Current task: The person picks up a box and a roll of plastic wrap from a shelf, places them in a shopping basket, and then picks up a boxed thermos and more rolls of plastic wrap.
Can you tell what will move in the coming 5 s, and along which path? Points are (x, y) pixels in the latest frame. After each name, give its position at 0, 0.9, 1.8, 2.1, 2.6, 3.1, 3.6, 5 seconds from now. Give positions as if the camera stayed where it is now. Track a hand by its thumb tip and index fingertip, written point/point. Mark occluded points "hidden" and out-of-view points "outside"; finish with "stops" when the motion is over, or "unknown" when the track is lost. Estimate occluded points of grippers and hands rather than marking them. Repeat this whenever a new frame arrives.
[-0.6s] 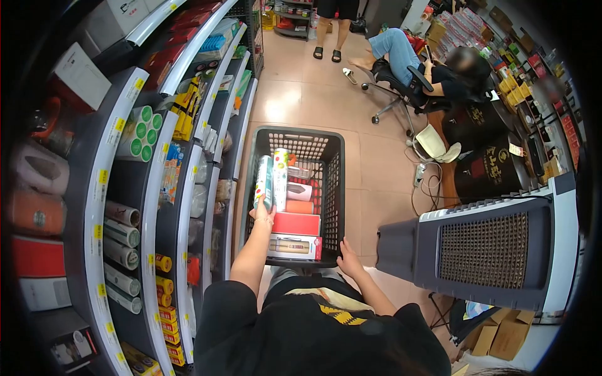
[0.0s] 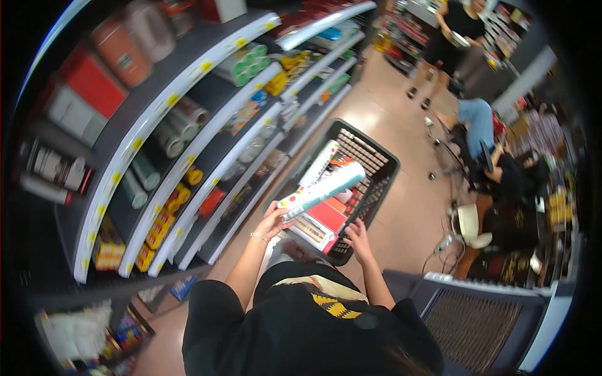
white and teal plastic wrap roll: (322, 190) (261, 223) (212, 216) (213, 200) (221, 191) (231, 193) (228, 191) (192, 137)
pale green plastic wrap roll: (145, 172) (145, 172) (147, 193) (148, 178) (153, 161) (144, 162) (132, 164) (88, 176)
pale green plastic wrap roll: (133, 189) (133, 189) (133, 189) (133, 189) (133, 189) (133, 189) (133, 189) (169, 221)
left hand: (287, 211)/(283, 204) (170, 235)/(163, 230) (129, 210)/(124, 196) (128, 196)/(128, 191) (159, 173)/(149, 162) (160, 169)/(153, 158) (154, 172)/(148, 158) (120, 215)/(117, 212)
right hand: (349, 228)/(356, 219) (307, 211)/(289, 203) (242, 206)/(235, 202) (243, 185)/(236, 183) (253, 178)/(247, 175) (263, 181)/(256, 179) (261, 178)/(252, 176) (217, 130)/(216, 123)

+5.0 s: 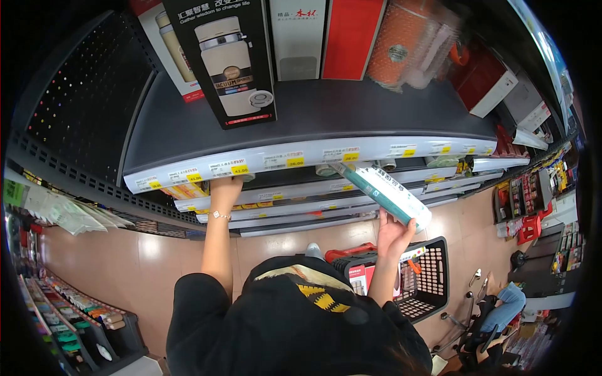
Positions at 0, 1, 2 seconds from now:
left hand: (239, 172)/(236, 164) (297, 183)/(291, 159) (304, 184)/(314, 166)

